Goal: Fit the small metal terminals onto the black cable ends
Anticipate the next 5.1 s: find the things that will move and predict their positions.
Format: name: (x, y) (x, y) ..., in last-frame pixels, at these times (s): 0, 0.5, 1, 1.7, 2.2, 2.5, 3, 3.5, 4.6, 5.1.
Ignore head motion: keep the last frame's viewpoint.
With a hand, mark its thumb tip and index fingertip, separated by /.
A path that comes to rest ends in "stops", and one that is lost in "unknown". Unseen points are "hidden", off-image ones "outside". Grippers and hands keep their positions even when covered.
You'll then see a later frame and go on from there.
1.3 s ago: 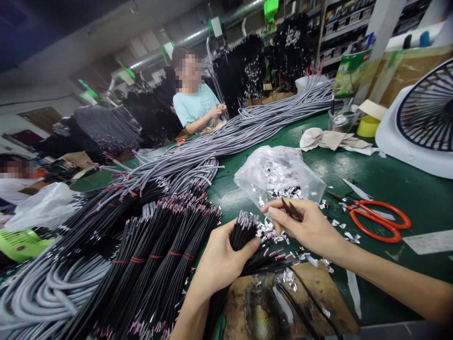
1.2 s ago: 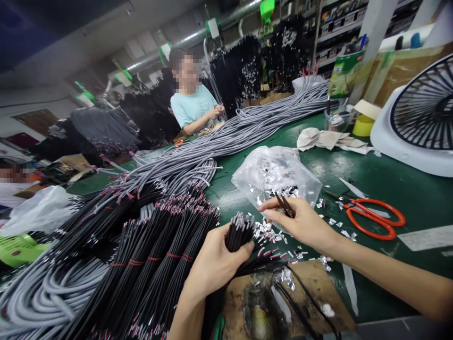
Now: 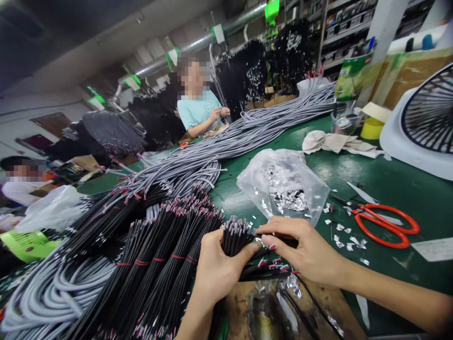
bundle of black cables: (234, 242) (230, 243) (238, 242) (252, 257) (242, 239) (236, 238) (239, 241) (240, 244) (241, 238) (240, 238)
small dark thread snips: (283, 239) (288, 233) (290, 235) (284, 225) (289, 226) (285, 232) (287, 236) (289, 230) (286, 234) (285, 239)
left hand: (258, 243)/(254, 240) (257, 245)/(249, 249) (262, 243)/(257, 249) (274, 257)/(269, 261) (264, 239)/(260, 239) (258, 236)/(253, 237) (260, 238)/(255, 233) (264, 247)/(258, 255) (260, 243)/(255, 248) (259, 239)/(256, 234)
right hand: (263, 238)/(254, 238) (266, 232)/(257, 234) (266, 235)/(260, 239) (270, 232)/(263, 236) (265, 231)/(259, 231) (264, 229)/(257, 218) (266, 235)/(257, 232) (265, 235)/(260, 231) (260, 237)/(266, 244) (264, 236)/(256, 237)

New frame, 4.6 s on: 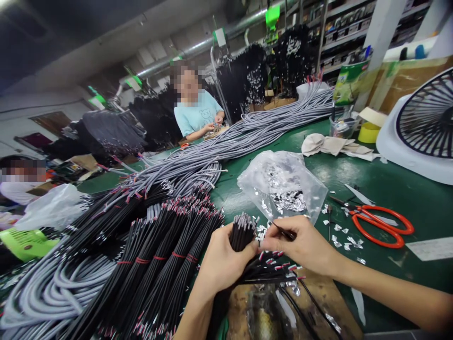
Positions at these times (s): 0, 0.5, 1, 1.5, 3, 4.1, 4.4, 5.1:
bundle of black cables: (241, 237) (240, 237) (232, 237) (231, 238) (238, 237) stops
small dark thread snips: (285, 232) (284, 237) (286, 236) (286, 237) (289, 230) (290, 225) (290, 223) (285, 220)
left hand: (259, 242)/(254, 246) (258, 238)/(256, 233) (255, 237)/(249, 242) (256, 240)/(246, 242) (259, 235)/(254, 235) (260, 237)/(256, 240) (260, 236)/(255, 238) (258, 235)/(253, 245)
right hand: (259, 235)/(265, 242) (264, 235)/(255, 236) (264, 234)/(256, 239) (265, 235)/(258, 243) (267, 227)/(257, 226) (269, 229)/(261, 230) (270, 229)/(261, 229) (266, 224)/(268, 237)

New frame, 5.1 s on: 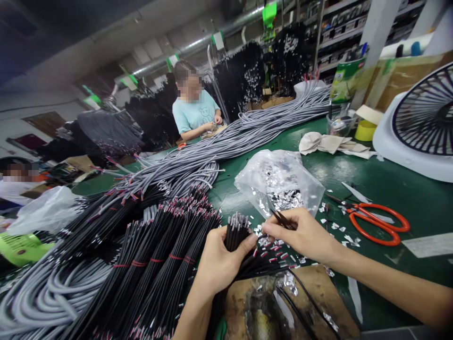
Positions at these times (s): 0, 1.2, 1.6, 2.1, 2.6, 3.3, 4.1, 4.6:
bundle of black cables: (236, 236) (245, 240) (232, 235) (227, 235) (232, 237) (237, 239) stops
small dark thread snips: (283, 220) (280, 231) (280, 249) (280, 231) (284, 235) (285, 228) stops
left hand: (256, 235)/(251, 245) (262, 245)/(261, 244) (251, 233)/(243, 244) (252, 234)/(242, 241) (256, 235)/(248, 243) (261, 240)/(253, 244) (261, 240)/(255, 243) (263, 242)/(258, 247)
right hand: (264, 224)/(266, 237) (259, 238)/(263, 245) (254, 265)/(268, 267) (260, 227)/(252, 224) (261, 229)/(252, 234) (266, 232)/(254, 229) (266, 234)/(256, 235) (269, 233)/(260, 238)

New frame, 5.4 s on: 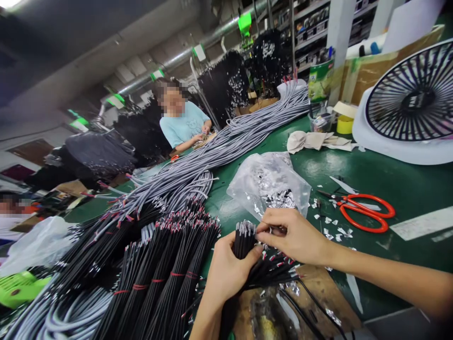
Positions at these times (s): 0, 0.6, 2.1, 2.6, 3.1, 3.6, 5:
bundle of black cables: (243, 244) (228, 248) (235, 248) (238, 248) (236, 246) (234, 247) (237, 251)
left hand: (259, 245)/(254, 251) (250, 243)/(246, 250) (258, 250)/(254, 254) (262, 248)/(258, 254) (260, 245)/(252, 247) (258, 245)/(250, 243) (262, 252)/(255, 252)
right hand: (259, 236)/(257, 238) (256, 233)/(249, 227) (265, 242)/(253, 248) (257, 233)/(252, 235) (258, 231)/(252, 233) (256, 236)/(248, 237) (264, 238)/(257, 246)

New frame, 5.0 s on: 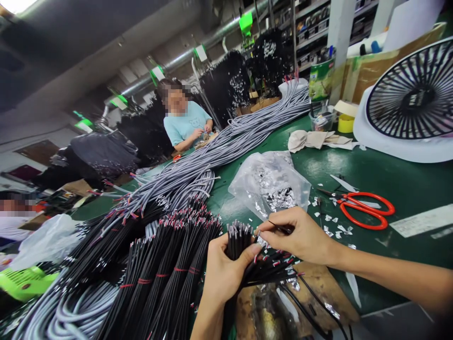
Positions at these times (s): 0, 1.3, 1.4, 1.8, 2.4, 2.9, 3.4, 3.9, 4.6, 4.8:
small dark thread snips: (282, 228) (281, 229) (281, 229) (280, 224) (285, 241) (278, 222) (274, 228) (277, 233) (276, 219) (276, 222)
left hand: (262, 247)/(255, 247) (260, 238)/(253, 242) (259, 239)/(251, 243) (256, 241)/(250, 253) (263, 246)/(253, 252) (261, 244)/(254, 252) (252, 238)/(248, 244) (257, 240)/(253, 245) (256, 238)/(248, 254) (254, 236)/(249, 248)
right hand: (265, 234)/(258, 241) (260, 229)/(252, 230) (260, 230)/(252, 231) (258, 231)/(253, 230) (268, 232)/(256, 234) (258, 231)/(258, 235) (257, 229)/(253, 227) (257, 234)/(255, 240) (261, 214)/(255, 214) (261, 221)/(248, 211)

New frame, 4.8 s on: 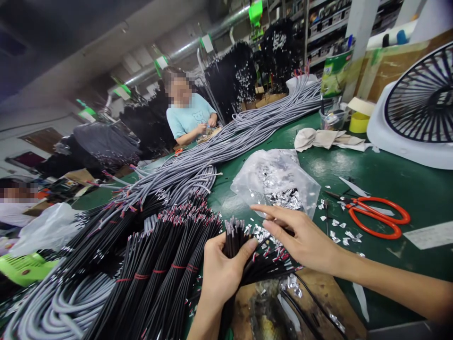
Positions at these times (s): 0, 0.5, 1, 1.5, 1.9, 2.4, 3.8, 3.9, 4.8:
small dark thread snips: (282, 226) (283, 237) (283, 238) (286, 231) (285, 233) (285, 231) (282, 237) (281, 236) (284, 230)
left hand: (256, 239)/(251, 251) (258, 240)/(254, 242) (259, 241)/(250, 251) (262, 247)/(257, 251) (262, 245)/(254, 249) (263, 245)/(259, 254) (254, 241)/(250, 253) (254, 241)/(249, 255) (264, 245)/(259, 253)
right hand: (265, 223)/(251, 212) (262, 235)/(256, 240) (262, 237)/(257, 242) (261, 239)/(258, 236) (268, 238)/(258, 241) (268, 236)/(261, 244) (261, 236)/(251, 235) (261, 235)/(251, 234) (266, 234)/(264, 245)

